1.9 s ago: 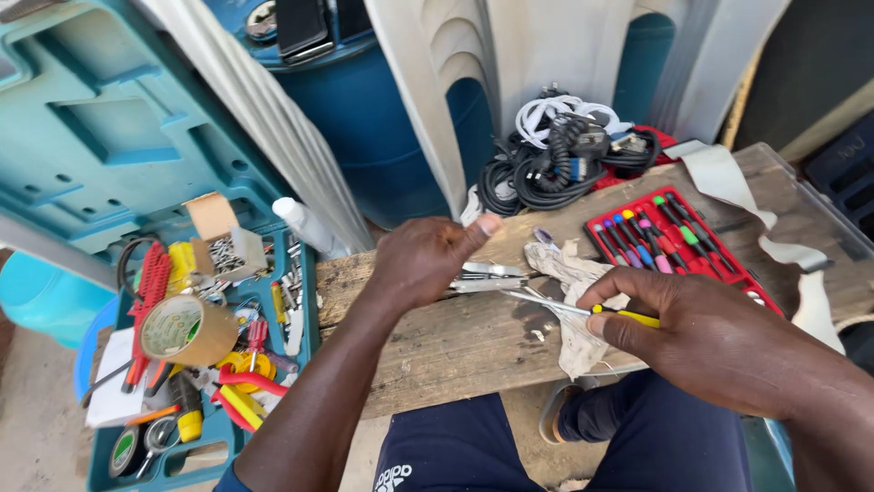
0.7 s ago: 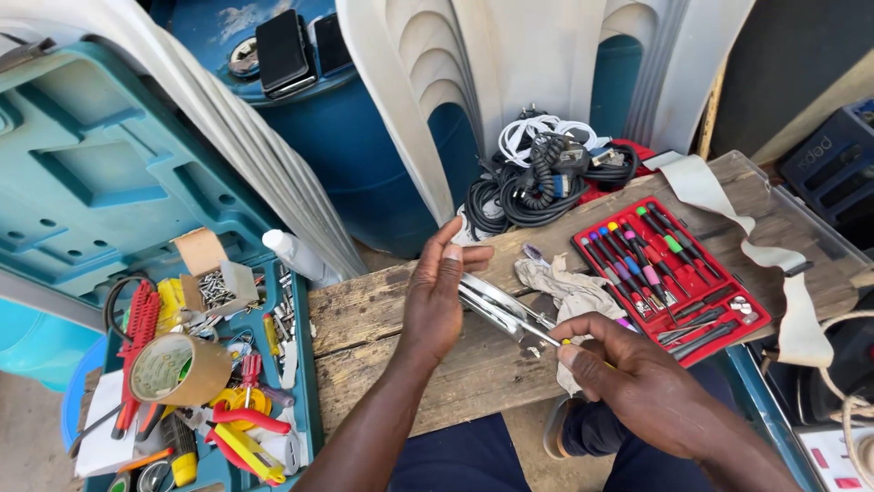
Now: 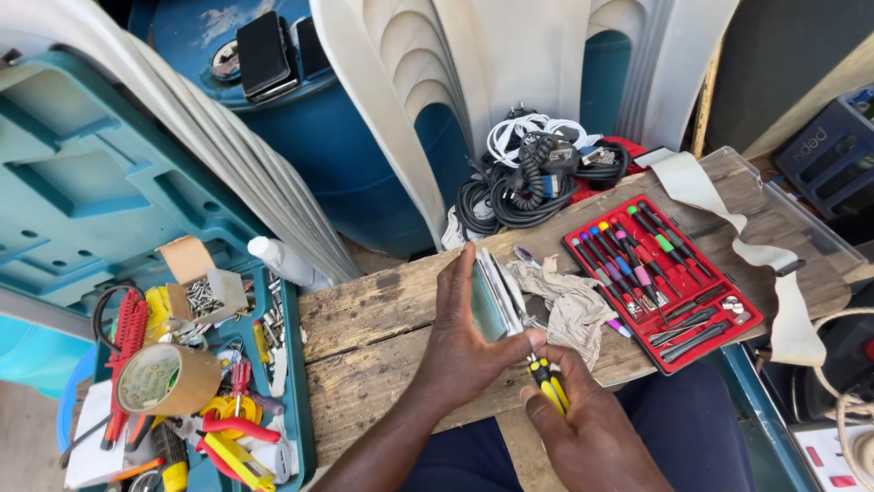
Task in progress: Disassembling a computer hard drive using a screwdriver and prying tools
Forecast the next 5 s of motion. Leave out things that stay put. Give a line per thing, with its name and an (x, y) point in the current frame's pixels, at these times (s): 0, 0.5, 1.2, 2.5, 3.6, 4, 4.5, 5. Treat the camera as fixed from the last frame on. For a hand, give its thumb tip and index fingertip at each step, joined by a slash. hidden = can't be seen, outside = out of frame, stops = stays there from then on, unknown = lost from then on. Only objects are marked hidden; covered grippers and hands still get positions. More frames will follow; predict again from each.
silver hard drive with green label: (497, 298) (448, 320) (442, 323) (426, 306) (460, 304) (455, 303) (454, 312) (436, 302)
yellow and black screwdriver: (542, 374) (572, 431) (536, 305) hidden hidden (490, 296) (492, 327) (479, 308)
left hand: (538, 336)/(471, 243) (449, 338)/(454, 260) (445, 362)/(462, 278) (428, 315)/(440, 258) (452, 298)/(461, 260) (454, 304)/(460, 265) (454, 309)/(459, 274) (434, 298)/(446, 265)
right hand: (532, 393)/(532, 354) (574, 463)/(563, 405) (541, 302)/(544, 275) (459, 270)/(480, 277) (477, 293)/(481, 311) (477, 299)/(488, 315) (499, 341)/(488, 312) (450, 278)/(440, 320)

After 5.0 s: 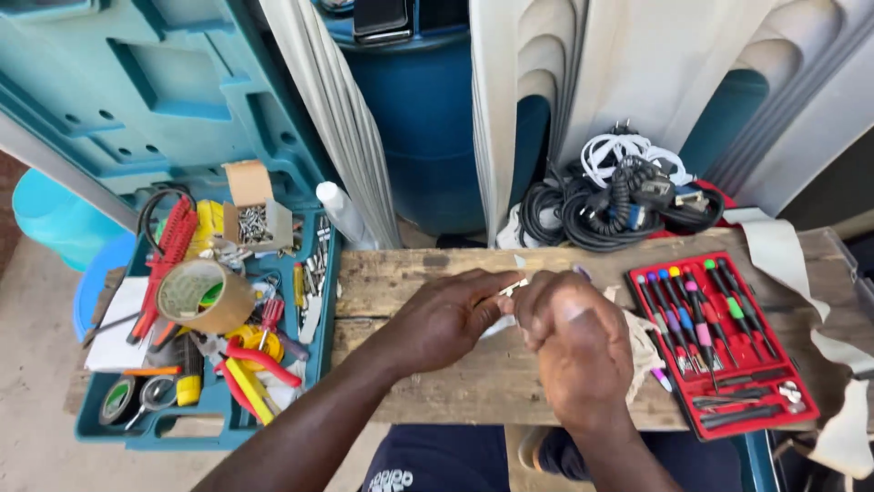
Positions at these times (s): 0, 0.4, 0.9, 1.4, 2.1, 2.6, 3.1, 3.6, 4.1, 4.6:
silver hard drive with green label: (503, 306) (486, 323) (493, 310) (489, 320) (487, 317) (505, 313) (524, 315) (518, 310) (510, 316) (531, 318)
yellow and black screwdriver: (554, 330) (551, 312) (547, 287) (565, 289) (562, 298) (578, 292) (649, 269) (657, 279) (622, 267) (634, 351)
left hand: (505, 303)/(521, 271) (509, 300)/(515, 300) (500, 291)/(514, 283) (521, 282)/(523, 282) (523, 282)/(512, 282) (531, 290)/(509, 293) (548, 290)/(558, 292) (545, 272)/(549, 272) (544, 281)/(535, 279) (551, 298)/(537, 296)
right hand: (578, 306)/(537, 340) (546, 276)/(516, 310) (549, 236)/(530, 290) (533, 248)/(535, 297) (529, 260)/(527, 304) (543, 250)/(537, 300) (711, 198)/(676, 250) (651, 225)/(621, 281) (608, 220)/(577, 265) (623, 305)/(598, 352)

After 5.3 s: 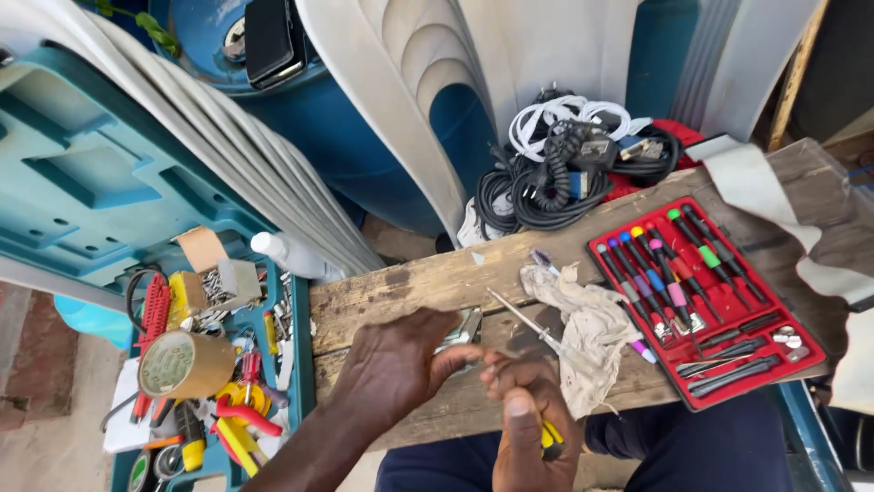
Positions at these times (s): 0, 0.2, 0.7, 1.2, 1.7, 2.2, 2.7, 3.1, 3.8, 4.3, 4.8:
silver hard drive with green label: (462, 335) (464, 328) (447, 344) (416, 337) (405, 338) (402, 338) (402, 331) (407, 335) (394, 337) (378, 338) (378, 343)
yellow and black screwdriver: (535, 421) (546, 397) (598, 361) (539, 329) (529, 329) (518, 321) (513, 336) (506, 370) (489, 335) (478, 376) (509, 387)
left hand: (479, 357)/(461, 321) (478, 355)/(466, 327) (440, 371)/(443, 332) (404, 358)/(415, 322) (393, 361)/(406, 322) (388, 359)/(403, 322) (377, 343)/(396, 312) (388, 354)/(402, 319) (381, 377)/(390, 330) (358, 381)/(371, 330) (371, 392)/(377, 335)
right hand: (523, 398)/(494, 404) (549, 372)/(511, 388) (609, 328)/(578, 362) (555, 296)/(528, 329) (546, 292)/(528, 336) (532, 282)/(525, 332) (534, 304)/(503, 336) (530, 359)/(499, 373) (499, 305)/(480, 338) (494, 368)/(475, 386) (525, 378)/(508, 406)

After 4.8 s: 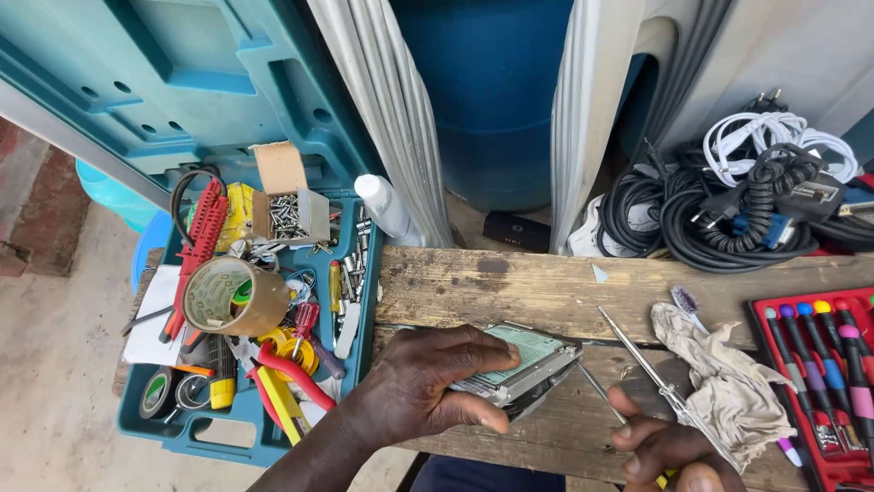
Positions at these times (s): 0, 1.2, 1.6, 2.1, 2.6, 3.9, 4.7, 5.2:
silver hard drive with green label: (519, 369) (500, 374) (498, 367) (504, 373) (516, 380) stops
yellow and black screwdriver: (653, 462) (657, 474) (662, 462) (688, 455) (690, 429) outside outside outside
left hand: (504, 432)/(517, 358) (460, 417)/(488, 344) (454, 388)/(484, 332) (470, 413)/(495, 344) (485, 455)/(507, 377) (493, 449)/(512, 377) (495, 446)/(511, 373) (487, 421)/(500, 359)
right hand: (698, 469)/(636, 477) (689, 463)/(631, 474) (701, 441)/(641, 456) (733, 438)/(673, 456) (829, 421)/(776, 485) (781, 490)/outside (746, 466)/outside outside

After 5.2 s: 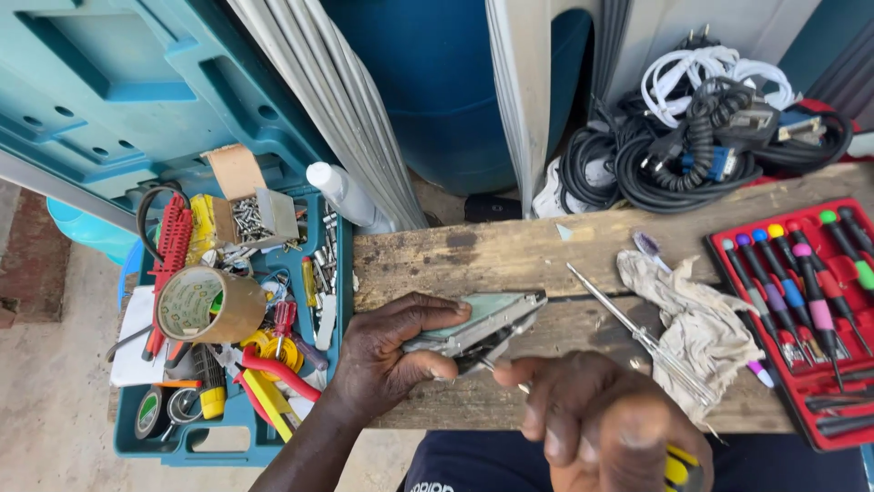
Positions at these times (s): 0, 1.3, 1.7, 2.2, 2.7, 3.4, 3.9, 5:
silver hard drive with green label: (482, 328) (496, 335) (508, 342) (557, 345) (569, 349) (551, 323) (548, 340) (542, 337)
yellow and black screwdriver: (608, 430) (554, 453) (587, 487) (658, 407) (626, 363) (605, 364) (562, 366) hidden
left hand: (451, 372)/(463, 315) (481, 384)/(479, 317) (500, 391)/(493, 319) (586, 365)/(550, 321) (612, 361)/(573, 324) (602, 308)/(573, 291) (602, 333)/(570, 298) (590, 346)/(561, 319)
right hand: (636, 418)/(584, 457) (558, 463)/(531, 477) (569, 471)/outside (685, 385)/(642, 411) (627, 403)/(655, 404) (588, 372)/(580, 358) (578, 400)/(575, 383) (492, 371)/(562, 381)

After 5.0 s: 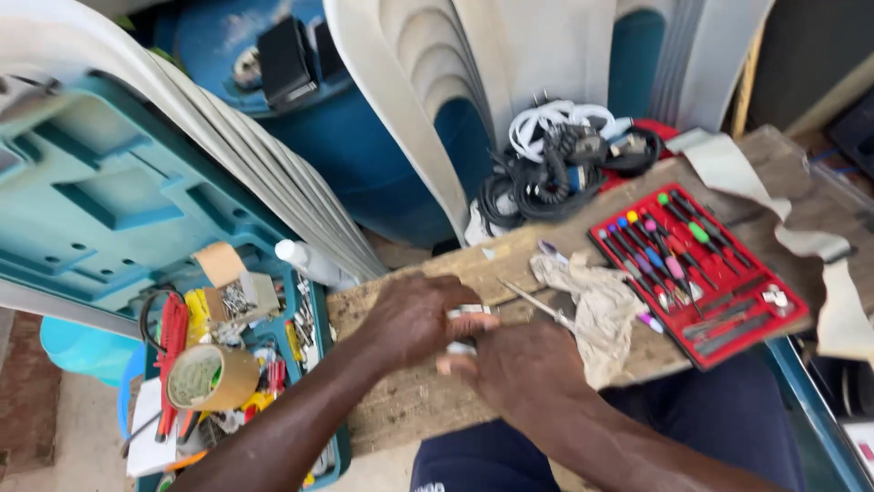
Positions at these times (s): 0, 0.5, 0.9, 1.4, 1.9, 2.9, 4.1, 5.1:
silver hard drive with green label: (466, 328) (460, 323) (444, 322) (443, 333) (443, 335) (439, 338) (495, 369) (452, 357)
left hand: (494, 323)/(482, 314) (491, 315)/(493, 284) (394, 268)/(424, 253) (396, 322)/(420, 294) (400, 324)/(421, 297) (381, 340)/(372, 286) (464, 438)/(440, 380) (433, 404)/(418, 354)
right hand: (444, 369)/(502, 366) (458, 353)/(498, 339) (454, 351)/(495, 342) (460, 370)/(501, 358) (460, 369)/(501, 362) (471, 378)/(510, 357) (555, 426)/(553, 388) (523, 408)/(521, 409)

